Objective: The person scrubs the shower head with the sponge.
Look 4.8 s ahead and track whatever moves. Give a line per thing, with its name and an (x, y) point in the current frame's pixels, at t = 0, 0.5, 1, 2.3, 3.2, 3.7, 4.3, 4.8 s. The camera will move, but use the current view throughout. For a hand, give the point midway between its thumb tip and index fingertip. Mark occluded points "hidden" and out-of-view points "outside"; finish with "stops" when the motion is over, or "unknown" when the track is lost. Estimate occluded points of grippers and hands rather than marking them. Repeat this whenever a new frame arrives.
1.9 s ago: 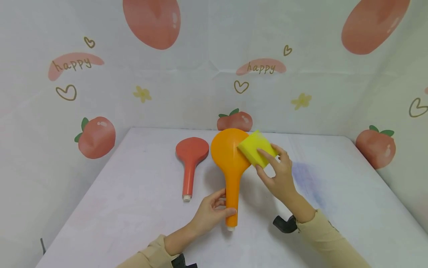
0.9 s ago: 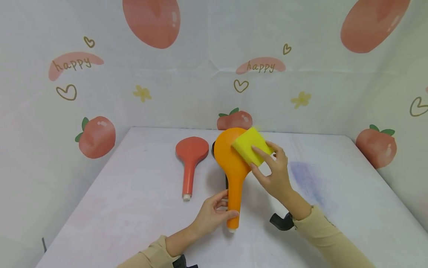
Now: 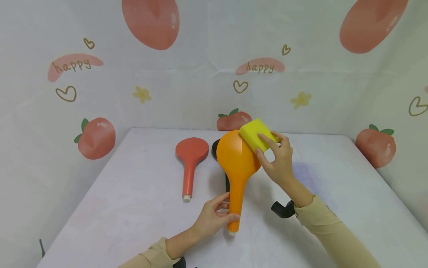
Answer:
yellow sponge: (257, 136) (249, 134) (249, 132) (242, 148) (257, 147) (251, 156) (250, 157) (265, 144)
right hand: (257, 143) (249, 143) (246, 141) (240, 160) (258, 160) (254, 167) (255, 167) (268, 154)

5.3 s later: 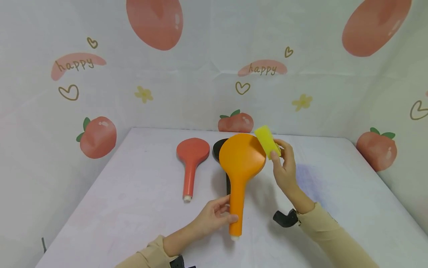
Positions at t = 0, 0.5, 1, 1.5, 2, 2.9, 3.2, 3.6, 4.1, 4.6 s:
orange shower head: (240, 173) (238, 170) (242, 171) (243, 170) (244, 171) (243, 172) (243, 172) (241, 173) (252, 162) (244, 155)
yellow sponge: (267, 142) (269, 148) (269, 137) (272, 138) (274, 139) (262, 142) (262, 142) (253, 147) (234, 172) (237, 174)
left hand: (238, 207) (235, 203) (233, 204) (227, 201) (223, 199) (222, 198) (221, 197) (221, 198) (222, 198) (226, 199)
right hand: (273, 147) (274, 153) (278, 139) (281, 139) (282, 138) (266, 149) (262, 151) (251, 161) (233, 187) (239, 189)

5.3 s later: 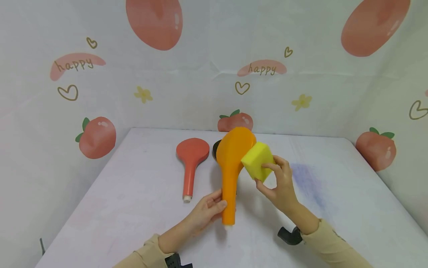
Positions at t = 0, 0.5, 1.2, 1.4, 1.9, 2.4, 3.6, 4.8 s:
orange shower head: (231, 167) (235, 174) (238, 186) (238, 187) (243, 184) (239, 187) (238, 177) (233, 170)
yellow sponge: (257, 161) (255, 162) (243, 165) (241, 165) (259, 149) (240, 163) (265, 154) (254, 164)
left hand: (228, 197) (235, 206) (240, 210) (241, 210) (240, 211) (240, 212) (238, 208) (236, 199)
right hand: (259, 174) (254, 174) (245, 177) (242, 178) (258, 159) (243, 175) (265, 165) (255, 173)

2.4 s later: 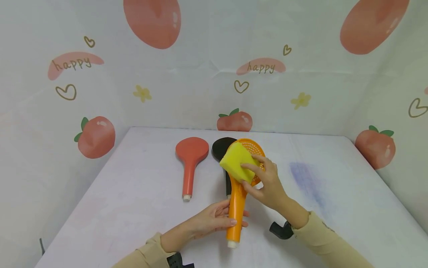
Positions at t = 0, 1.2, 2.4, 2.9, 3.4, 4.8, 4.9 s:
orange shower head: (238, 186) (237, 176) (233, 169) (227, 165) (227, 164) (224, 165) (224, 165)
yellow sponge: (239, 162) (264, 153) (254, 163) (244, 174) (240, 181) stops
left hand: (240, 211) (237, 207) (235, 198) (232, 195) (234, 193) (216, 165) (215, 165)
right hand: (242, 174) (264, 163) (254, 172) (245, 184) (241, 194) (238, 194) (237, 193)

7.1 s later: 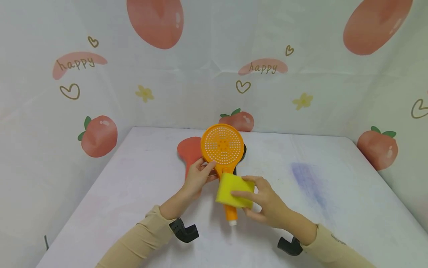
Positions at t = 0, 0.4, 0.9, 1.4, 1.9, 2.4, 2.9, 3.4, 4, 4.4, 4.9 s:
yellow sponge: (235, 191) (235, 202) (239, 190) (232, 204) (243, 174) (241, 199) (240, 189) (238, 194) (239, 195) (243, 191) (241, 190)
left hand: (214, 160) (213, 161) (211, 160) (212, 161) (214, 162) (207, 159) (212, 162) (225, 165) stops
right hand: (236, 203) (236, 211) (241, 201) (234, 214) (246, 185) (244, 207) (244, 200) (240, 207) (242, 207) (245, 203) (244, 203)

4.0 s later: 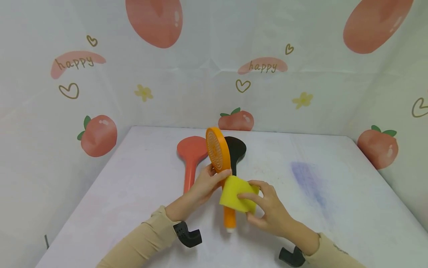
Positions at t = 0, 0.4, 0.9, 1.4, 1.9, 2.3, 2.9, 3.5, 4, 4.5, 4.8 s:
yellow sponge: (239, 194) (243, 190) (242, 189) (241, 190) (244, 179) (232, 194) (242, 177) (237, 183) (233, 200) (243, 169) (236, 191)
left hand: (225, 166) (223, 164) (226, 164) (222, 164) (223, 166) (219, 162) (219, 163) (217, 162) (215, 162) (217, 163) (214, 160)
right hand: (242, 206) (245, 202) (244, 202) (243, 202) (245, 189) (233, 206) (241, 190) (239, 194) (235, 209) (245, 184) (238, 202)

